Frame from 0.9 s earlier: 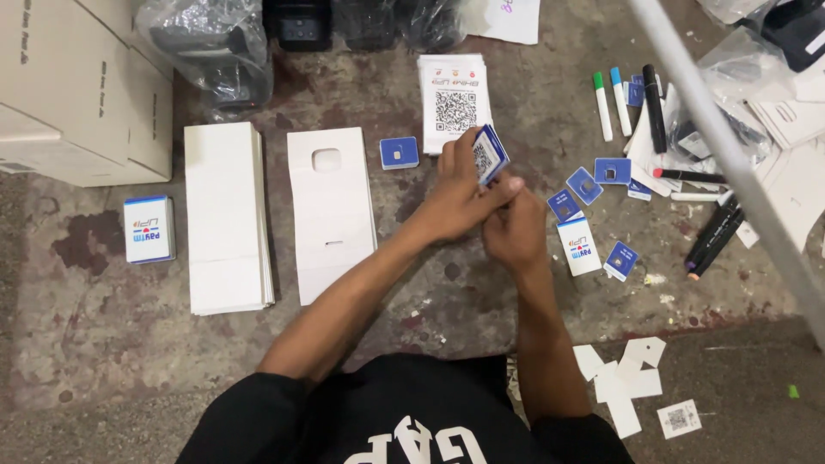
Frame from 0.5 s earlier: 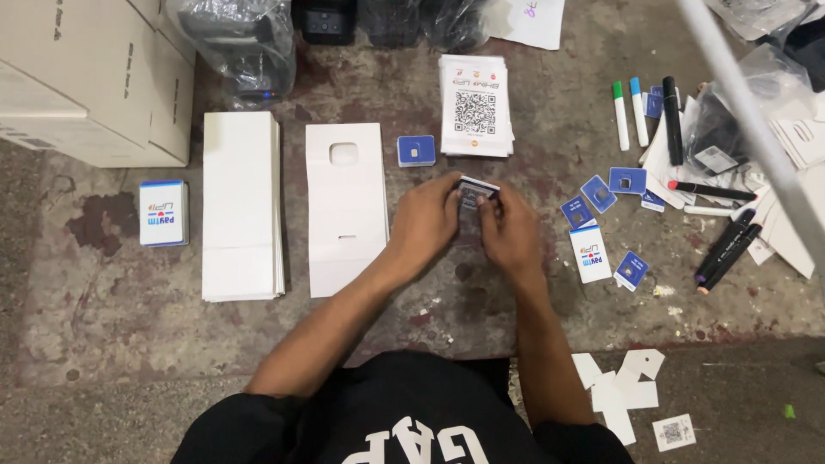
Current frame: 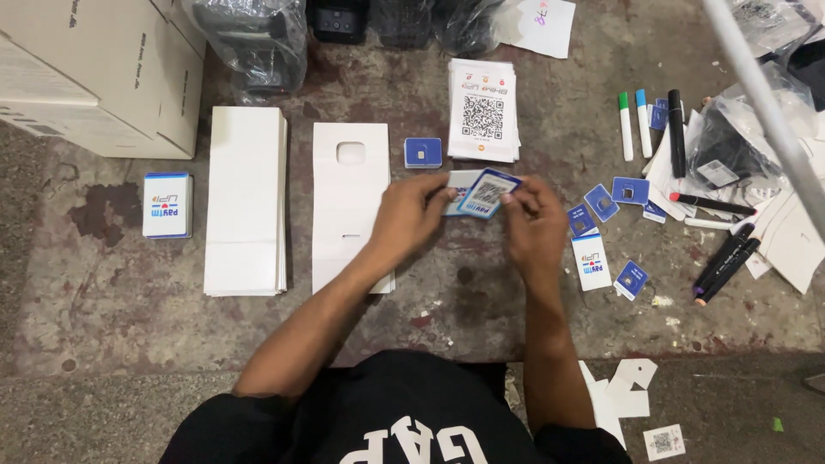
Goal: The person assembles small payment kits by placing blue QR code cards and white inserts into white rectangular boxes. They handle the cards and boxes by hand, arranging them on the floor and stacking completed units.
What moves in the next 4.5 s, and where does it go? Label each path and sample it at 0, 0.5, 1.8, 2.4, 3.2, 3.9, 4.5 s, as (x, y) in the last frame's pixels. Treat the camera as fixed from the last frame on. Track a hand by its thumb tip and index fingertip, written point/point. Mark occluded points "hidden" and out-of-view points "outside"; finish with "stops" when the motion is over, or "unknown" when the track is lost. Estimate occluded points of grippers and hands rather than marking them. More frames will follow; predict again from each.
small bunch of blue and white Paytm QR cards: (480, 193) (446, 180) (318, 143) (144, 185) (153, 188) (156, 192) (150, 206)
left hand: (452, 191)/(452, 178) (426, 180)/(437, 173) (319, 177)/(263, 136) (134, 216)/(73, 213) (139, 219)/(67, 193) (150, 222)/(63, 197) (171, 152)/(118, 116)
right hand: (508, 196)/(512, 180) (474, 195)/(460, 192) (327, 147)/(325, 123) (133, 184)/(127, 163) (142, 171)/(132, 160) (144, 190)/(137, 178) (169, 124)/(153, 107)

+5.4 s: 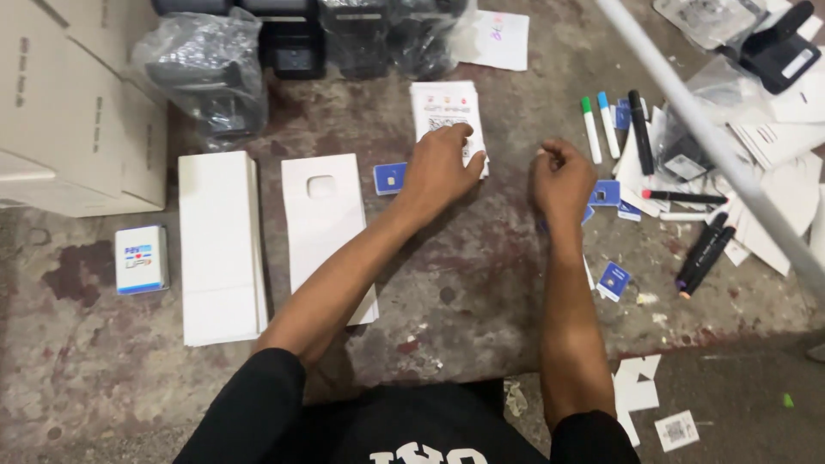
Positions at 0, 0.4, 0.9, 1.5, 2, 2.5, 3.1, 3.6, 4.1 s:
white paper with handwritten numbers: (498, 39) (498, 39) (494, 49) (493, 93) (461, 115) (460, 128) (459, 121) (452, 127) (451, 126)
left hand: (481, 155)/(468, 132) (507, 143)/(495, 123) (465, 101)/(450, 86) (469, 98)/(470, 102) (434, 132)/(438, 122) (410, 110)/(421, 98) (435, 111)/(425, 94) (426, 120)/(412, 124) (426, 119)/(411, 123)
right hand: (544, 153)/(548, 145) (530, 95)/(537, 89) (502, 46)/(504, 18) (508, 112)/(503, 111) (485, 132)/(484, 121) (491, 129)/(493, 130) (489, 127)/(494, 110) (482, 131)/(487, 123) (470, 140)/(491, 116)

